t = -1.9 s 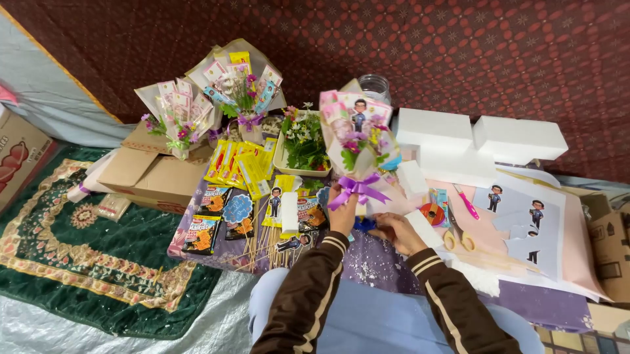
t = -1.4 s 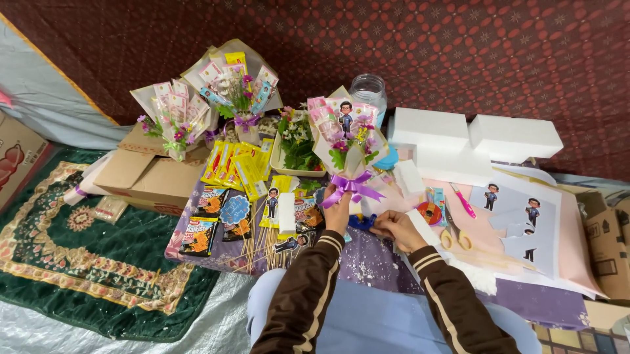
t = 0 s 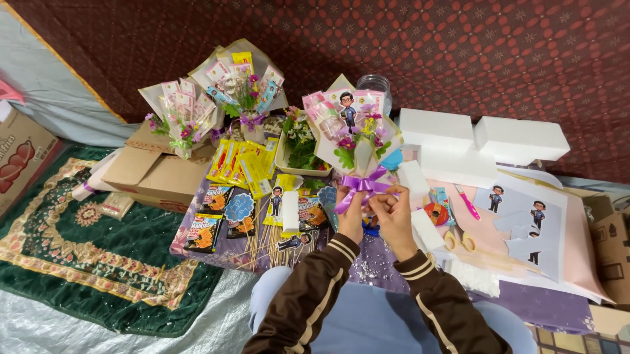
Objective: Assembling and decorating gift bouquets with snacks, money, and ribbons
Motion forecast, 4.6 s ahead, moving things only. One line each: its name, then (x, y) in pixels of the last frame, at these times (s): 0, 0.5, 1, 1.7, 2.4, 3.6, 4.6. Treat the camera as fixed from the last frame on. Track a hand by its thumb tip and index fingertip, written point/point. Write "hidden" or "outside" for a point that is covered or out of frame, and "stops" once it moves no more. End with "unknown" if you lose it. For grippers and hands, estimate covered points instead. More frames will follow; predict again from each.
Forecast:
money bouquet with cartoon figure and purple bow: (354, 143) (359, 144) (370, 158) (372, 165) (376, 146) (389, 142) (381, 153)
left hand: (369, 190)/(357, 181) (375, 192)/(360, 185) (376, 193)/(367, 190) (376, 191)/(366, 195) (380, 194)/(361, 184) (382, 186)/(369, 176) (380, 189)/(363, 183)
right hand: (372, 200)/(388, 191) (377, 199)/(392, 190) (389, 194)/(406, 186) (388, 193)/(408, 186) (386, 192)/(408, 181) (414, 202)/(432, 180) (385, 199)/(409, 181)

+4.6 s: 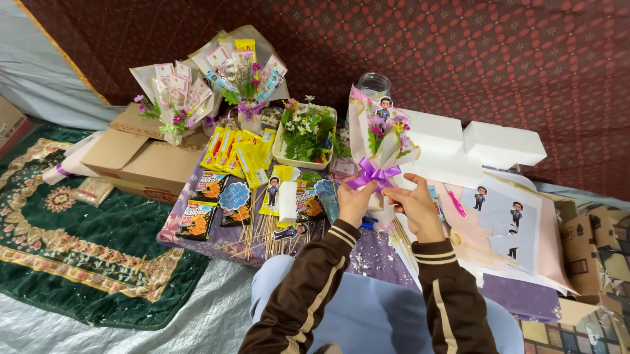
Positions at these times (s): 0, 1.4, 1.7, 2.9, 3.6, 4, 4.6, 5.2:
money bouquet with cartoon figure and purple bow: (381, 148) (382, 135) (382, 131) (396, 118) (409, 117) (413, 121) (413, 119) (419, 117)
left hand: (378, 183)/(361, 177) (380, 183)/(360, 172) (379, 182)/(359, 170) (387, 181)/(372, 164) (393, 181)/(382, 167) (395, 184)/(382, 171) (397, 186)/(385, 170) (399, 194)/(387, 169)
right hand: (385, 192)/(406, 176) (385, 178)/(409, 172) (384, 178)/(408, 173) (393, 184)/(421, 179) (408, 188)/(407, 174) (405, 187)/(403, 173) (399, 190)/(432, 182) (402, 195)/(411, 189)

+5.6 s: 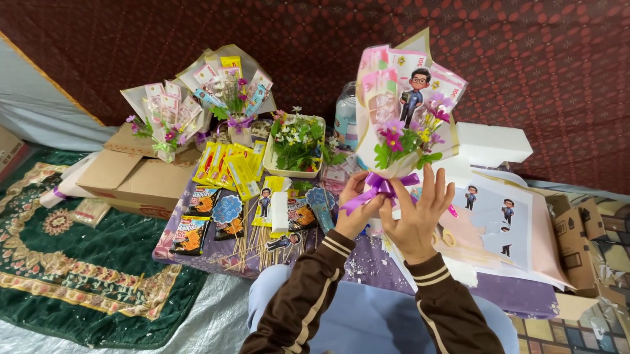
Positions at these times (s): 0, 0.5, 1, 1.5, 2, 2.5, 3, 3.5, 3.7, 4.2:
money bouquet with cartoon figure and purple bow: (404, 123) (380, 140) (372, 136) (338, 142) (345, 154) stops
left hand: (385, 194)/(370, 171) (380, 184)/(365, 176) (377, 187)/(364, 179) (352, 183)/(343, 178) (359, 190)/(352, 185) stops
right hand: (389, 196)/(391, 180) (402, 196)/(411, 197) (378, 197)/(400, 194) (362, 221)/(359, 221) (364, 215)/(365, 221) (369, 218)/(370, 220) (371, 218)/(372, 219) (372, 218)/(373, 210) (372, 220)/(374, 211) (379, 215)/(385, 204)

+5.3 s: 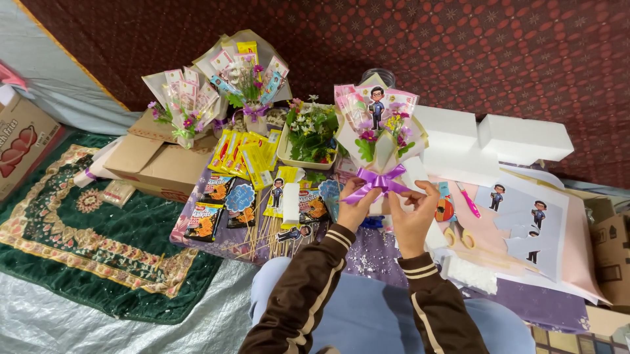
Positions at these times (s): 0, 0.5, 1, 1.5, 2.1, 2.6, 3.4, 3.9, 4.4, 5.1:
money bouquet with cartoon figure and purple bow: (380, 138) (381, 138) (385, 137) (378, 134) (370, 123) (374, 126) (376, 134) (386, 137) (378, 140) (328, 154)
left hand: (382, 189)/(369, 181) (382, 190)/(369, 182) (385, 190)/(372, 180) (381, 190)/(366, 178) (381, 187)/(364, 175) (381, 186)/(367, 174) (380, 186)/(365, 176) (383, 184)/(376, 173) (376, 190)/(380, 179) (390, 184)/(374, 170)
right hand: (394, 194)/(418, 186) (384, 196)/(408, 192) (389, 197)/(413, 194) (385, 195)/(408, 195) (383, 189)/(406, 190) (391, 191)/(407, 201) (417, 190)/(424, 191) (399, 206)/(428, 189) (413, 208)/(436, 188) (451, 192)/(456, 187)

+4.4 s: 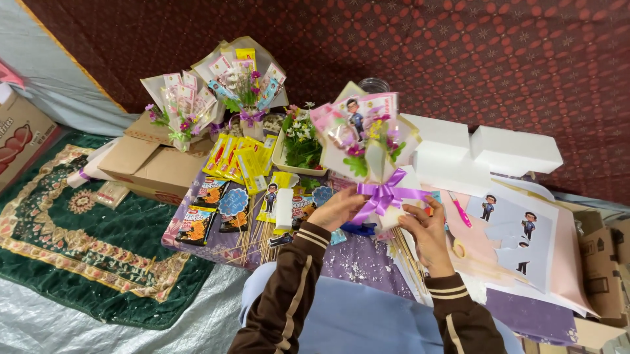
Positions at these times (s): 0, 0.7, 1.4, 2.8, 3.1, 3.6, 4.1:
money bouquet with cartoon figure and purple bow: (369, 149) (320, 162) (305, 155) (341, 145) (344, 144) (341, 152) (306, 163)
scissors with cream handles: (454, 242) (452, 244) (451, 245) (403, 203) (400, 207) (407, 203) (416, 208)
left hand: (366, 199)/(370, 188) (380, 193)/(365, 178) (365, 189)/(348, 176) (368, 211)/(358, 189) (381, 207)/(366, 182) (378, 193)/(362, 177) (383, 192)/(368, 178)
right hand: (403, 217)/(426, 198) (441, 203)/(446, 197) (454, 246)/(453, 244) (381, 203)/(404, 188) (383, 204)/(401, 191) (384, 213)/(402, 197) (390, 200)/(422, 197)

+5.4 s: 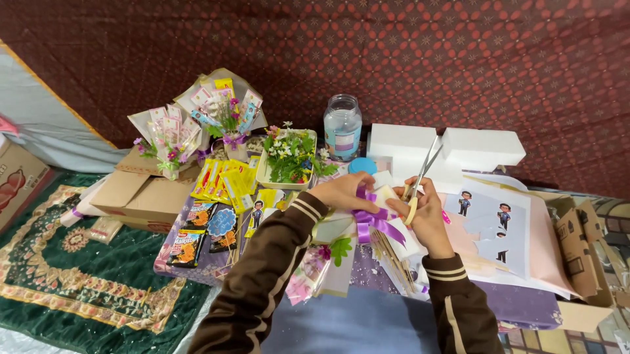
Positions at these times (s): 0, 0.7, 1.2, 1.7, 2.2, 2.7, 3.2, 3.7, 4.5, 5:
money bouquet with cartoon figure and purple bow: (333, 241) (339, 245) (339, 247) (336, 249) (337, 246) (341, 239) (343, 253) stops
scissors with cream handles: (415, 185) (389, 205) (383, 205) (379, 207) (374, 199) (371, 191) (370, 192) (396, 205) (395, 216) (395, 217)
left hand: (375, 216)/(372, 185) (373, 204)/(366, 185) (372, 205)/(365, 189) (370, 205)/(362, 191) (370, 206)/(362, 193) (365, 193)/(357, 182) (366, 213)/(363, 205) stops
right hand: (386, 203)/(406, 183) (404, 222)/(384, 195) (380, 216)/(384, 193) (379, 216)/(381, 196) (373, 211)/(375, 192) (376, 209)/(370, 188) (376, 208)/(369, 188) (412, 223)/(396, 206) (409, 233)/(401, 218) (407, 233)/(398, 218)

